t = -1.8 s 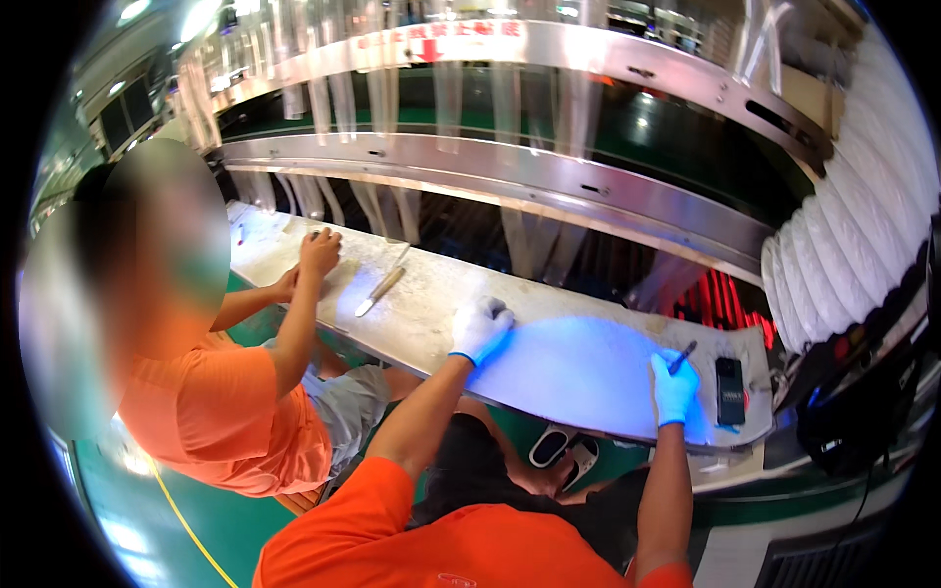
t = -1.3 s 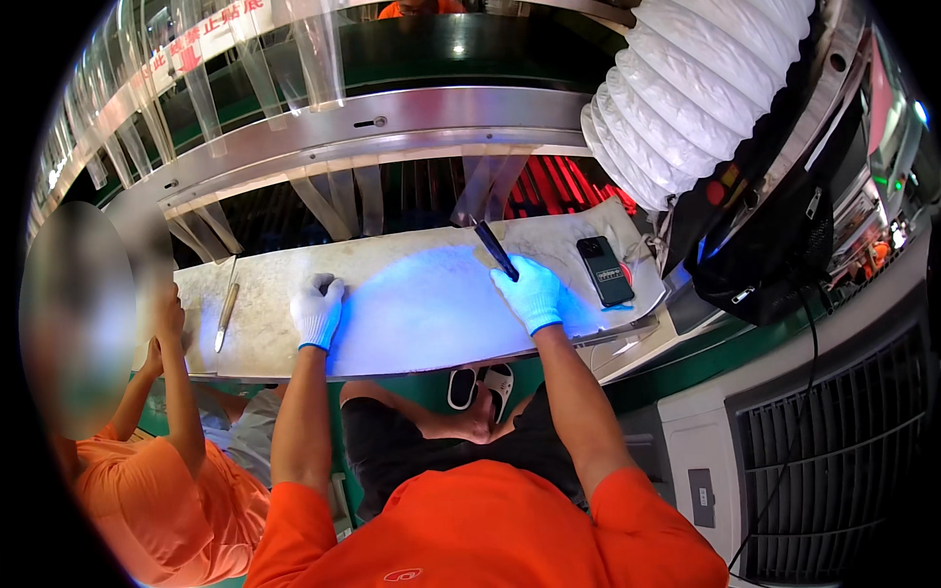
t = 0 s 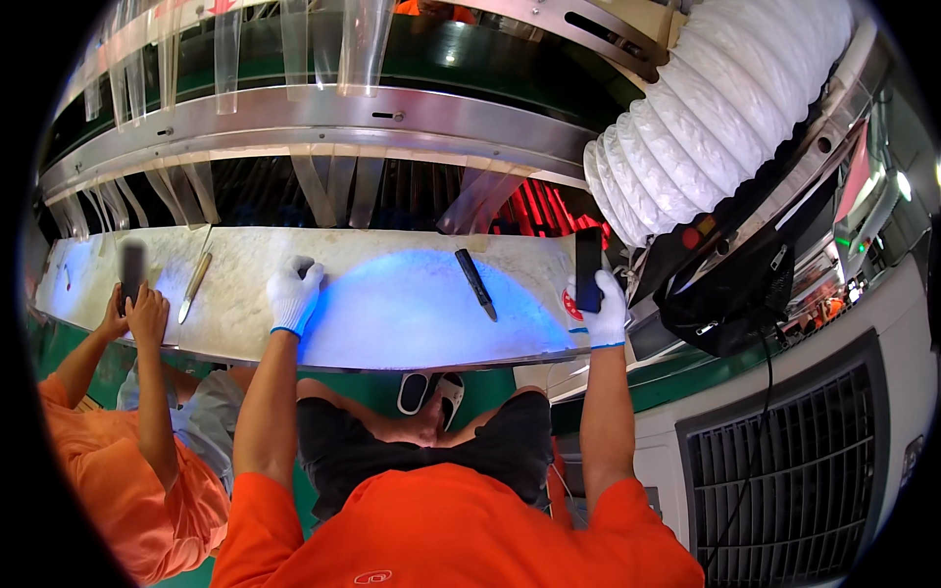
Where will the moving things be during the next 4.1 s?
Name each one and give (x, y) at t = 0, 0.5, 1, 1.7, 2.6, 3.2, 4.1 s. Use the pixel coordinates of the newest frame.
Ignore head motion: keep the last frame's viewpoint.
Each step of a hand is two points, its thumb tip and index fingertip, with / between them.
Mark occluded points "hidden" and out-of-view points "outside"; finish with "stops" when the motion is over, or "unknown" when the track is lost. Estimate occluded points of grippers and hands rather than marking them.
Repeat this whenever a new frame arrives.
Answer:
smartphone in dark green case: (588, 269) (595, 285) (592, 284) (591, 283) (582, 291) stops
right hand: (602, 276)/(592, 265) (619, 294)/(592, 273) (618, 294)/(589, 276) (614, 290)/(587, 274) (507, 317)/(514, 304) (429, 578)/(401, 483) outside/(357, 485)

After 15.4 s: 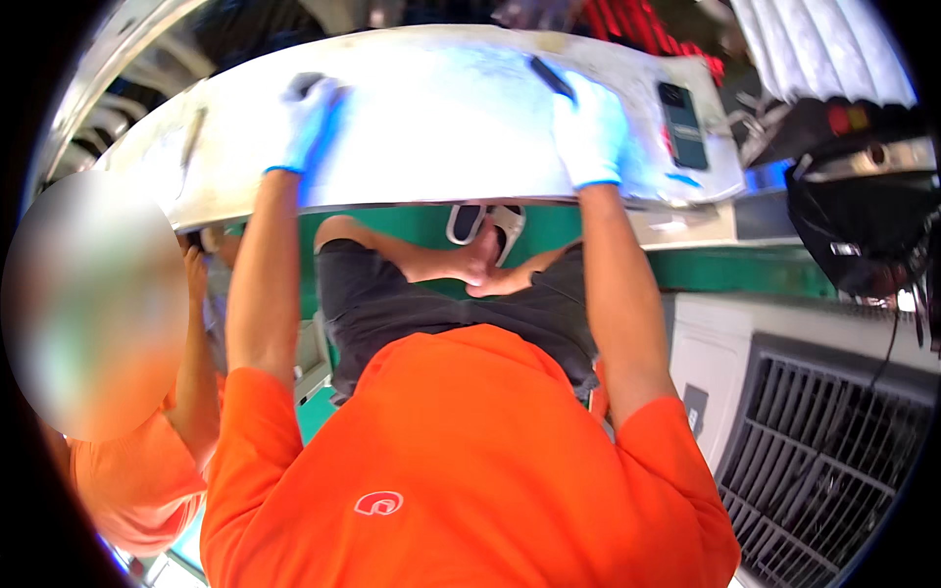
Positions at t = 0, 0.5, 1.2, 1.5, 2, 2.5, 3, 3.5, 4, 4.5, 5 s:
black pen-shaped knife tool: (562, 87) (638, 94) (590, 91) (594, 84) (582, 76) (561, 87) stops
right hand: (564, 98)/(569, 78) (628, 57)/(629, 54) (592, 64)/(568, 74) (563, 68)/(561, 91) (544, 82)/(556, 81) (535, 84)/(548, 88) (534, 88)/(547, 86) stops

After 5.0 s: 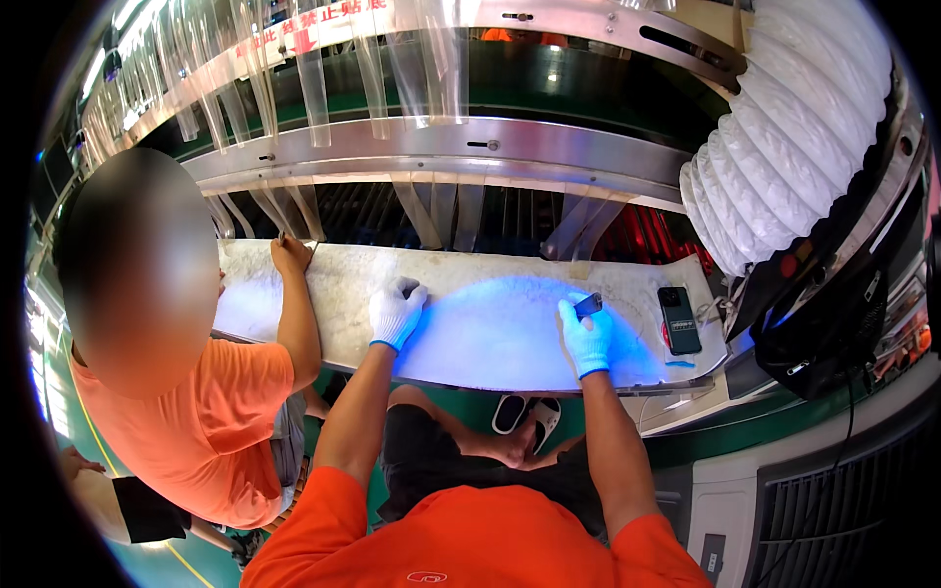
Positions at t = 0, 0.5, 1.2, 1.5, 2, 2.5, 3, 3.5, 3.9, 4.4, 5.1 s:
black pen-shaped knife tool: (584, 309) (589, 309) (600, 304) (601, 300) (598, 282) (601, 285) (596, 290) (589, 287) (595, 291) (586, 297) (586, 298)
right hand: (563, 304)/(570, 299) (568, 302)/(573, 298) (578, 300)/(583, 294) (577, 296)/(580, 289) (576, 280)/(579, 277) (582, 278)/(584, 277) (578, 280)/(581, 279) (575, 283)/(579, 281) (575, 284)/(578, 280) (567, 292)/(571, 289) (568, 295)/(575, 292)

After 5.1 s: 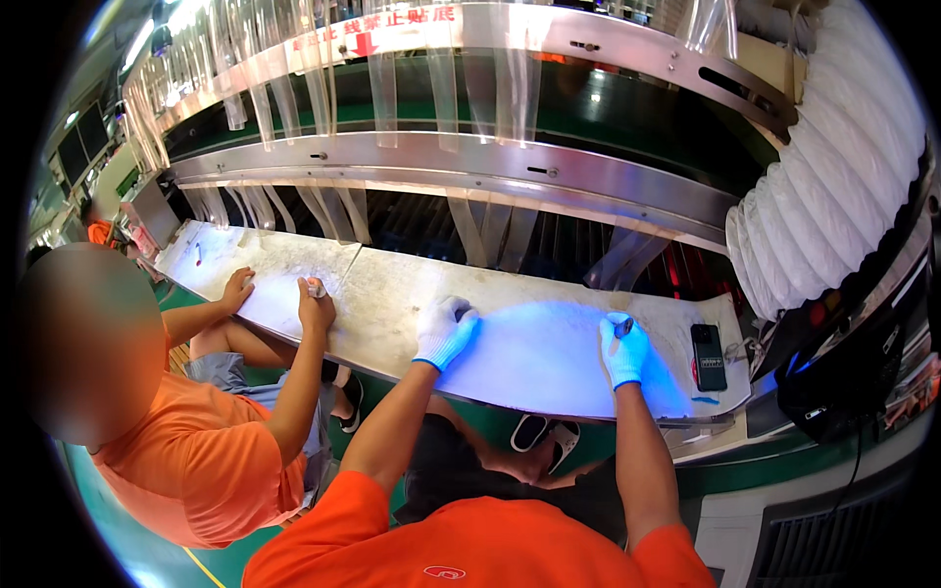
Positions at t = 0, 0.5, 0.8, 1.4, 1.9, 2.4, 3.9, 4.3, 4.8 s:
black pen-shaped knife tool: (622, 328) (632, 333) (613, 300) (614, 305) (609, 303) (616, 301) (617, 296) (618, 299) (634, 298)
left hand: (473, 314)/(468, 311) (483, 309)/(478, 303) (454, 292)/(451, 289) (464, 293)/(458, 292) (457, 292)/(449, 287) (459, 291)/(450, 285) (455, 287)/(448, 283) (454, 298)/(447, 291) (464, 294)/(460, 293)
right hand: (605, 323)/(612, 321) (611, 313)/(613, 313) (592, 294)/(596, 290) (595, 298)/(598, 295) (592, 294)/(596, 292) (597, 293)/(602, 291) (597, 291)/(598, 291) (595, 293)/(597, 295) (611, 290)/(612, 287)

